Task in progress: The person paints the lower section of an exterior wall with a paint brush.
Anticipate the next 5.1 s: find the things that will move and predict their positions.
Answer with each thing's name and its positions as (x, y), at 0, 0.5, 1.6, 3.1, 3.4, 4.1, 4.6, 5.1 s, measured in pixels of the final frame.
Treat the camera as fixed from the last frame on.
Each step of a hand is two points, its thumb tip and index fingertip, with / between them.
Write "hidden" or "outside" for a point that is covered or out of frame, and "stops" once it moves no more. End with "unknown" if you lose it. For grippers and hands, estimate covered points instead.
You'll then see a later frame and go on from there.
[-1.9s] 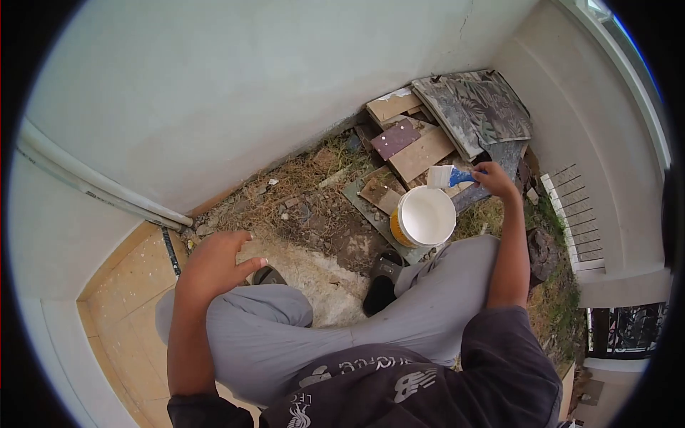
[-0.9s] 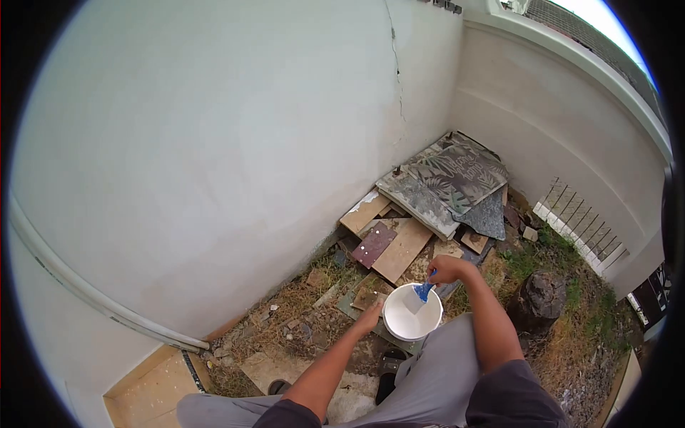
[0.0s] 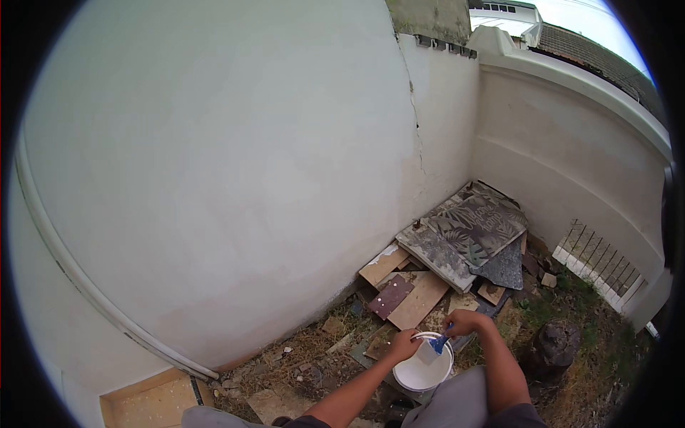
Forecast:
blue-handled paint brush: (438, 343) (432, 356) (321, 366) (78, 329) hidden hidden hidden hidden
white and yellow paint bucket: (423, 363) (421, 365) (315, 376) (94, 378) hidden hidden hidden hidden
left hand: (424, 340)/(418, 335) (421, 353)/(417, 347) (317, 348)/(315, 346) (38, 314)/(47, 329) unknown
right hand: (446, 336)/(446, 335) (444, 344)/(442, 341) (321, 353)/(327, 350) (74, 345)/(84, 350) unknown

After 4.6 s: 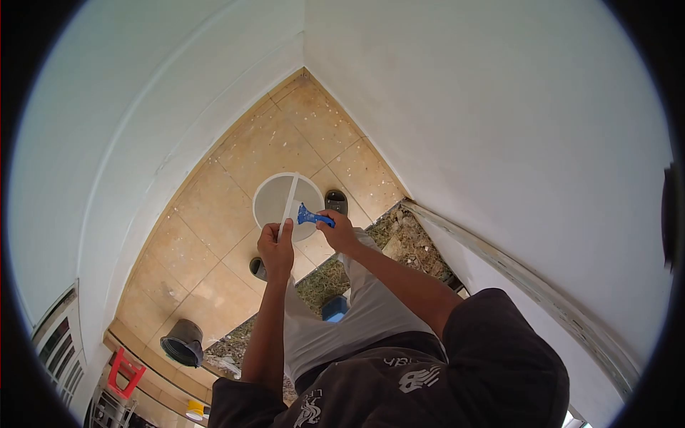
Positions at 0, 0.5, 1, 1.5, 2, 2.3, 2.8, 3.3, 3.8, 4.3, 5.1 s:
blue-handled paint brush: (306, 215) (287, 173) (279, 173) (284, 175) (287, 170) (280, 162) (282, 164) (280, 160) (279, 168) stops
white and yellow paint bucket: (288, 207) (273, 165) stops
small blue plastic stool: (336, 309) (336, 309) (336, 309) (336, 309) (336, 309) (336, 309) (336, 309) (337, 319) (311, 309) (280, 243) (275, 229)
left hand: (288, 220)/(287, 231) (256, 159)/(267, 170) (251, 159)/(260, 168) (240, 240)/(236, 241) (315, 339)/(315, 341) (346, 330)/(346, 333) (350, 312)/(350, 321) (348, 313)/(339, 325) (330, 312)/(317, 321) (300, 253)/(284, 257) (293, 239)/(278, 239)
right hand: (319, 223)/(319, 215) (297, 181)/(297, 178) (291, 178)/(291, 176) (296, 178)/(295, 176) (300, 173)/(298, 171) (293, 163)/(291, 165) (297, 162)/(294, 164) (295, 159)/(292, 160) (292, 167)/(290, 169) (288, 159)/(287, 158) (287, 167)/(285, 166)

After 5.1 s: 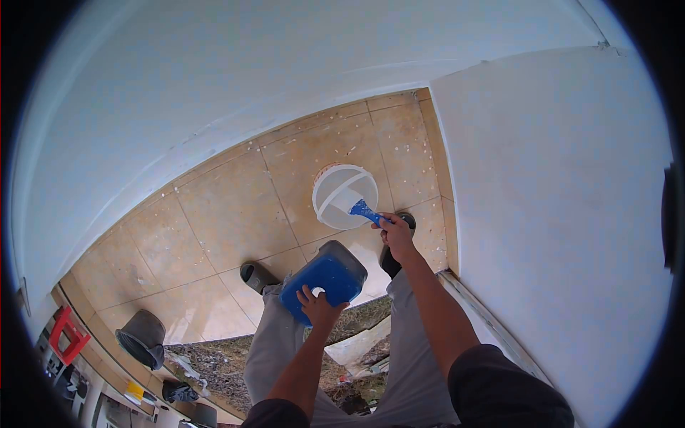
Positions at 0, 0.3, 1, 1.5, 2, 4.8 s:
blue-handled paint brush: (361, 209) (368, 208) (358, 198) (360, 196) (356, 195) hidden
small blue plastic stool: (323, 284) (336, 283) (339, 291) hidden hidden hidden
left hand: (346, 306)/(324, 297) (358, 304)/(340, 295) (334, 292)/(338, 279) (358, 343)/(350, 321) outside unknown
right hand: (381, 220)/(376, 215) (387, 217)/(384, 213) (378, 192)/(373, 191) (375, 183)/(373, 184) (370, 181)/(368, 183) unknown

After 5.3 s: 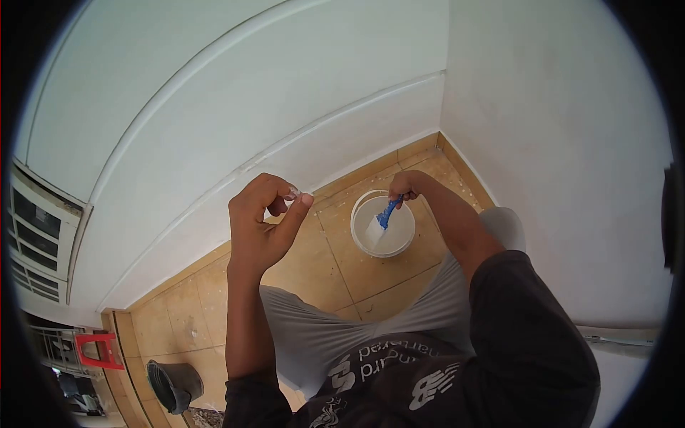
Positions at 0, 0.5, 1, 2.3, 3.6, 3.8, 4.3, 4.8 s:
blue-handled paint brush: (384, 218) (384, 216) (380, 223) (379, 219) (389, 204) (382, 210) (393, 204) (394, 212)
left hand: (307, 195)/(293, 199) (362, 222)/(352, 210) (352, 228)/(349, 212) (301, 217)/(297, 210) (323, 161)/(323, 159) (307, 173)/(308, 168) (294, 163)/(294, 156) (305, 171)/(302, 165)
right hand: (393, 200)/(391, 203) (384, 199)/(386, 205) (383, 214)/(385, 212) (369, 202)/(375, 200) (397, 201)/(397, 198) (387, 213)/(386, 209) (398, 197)/(401, 197) (397, 203)/(403, 204)

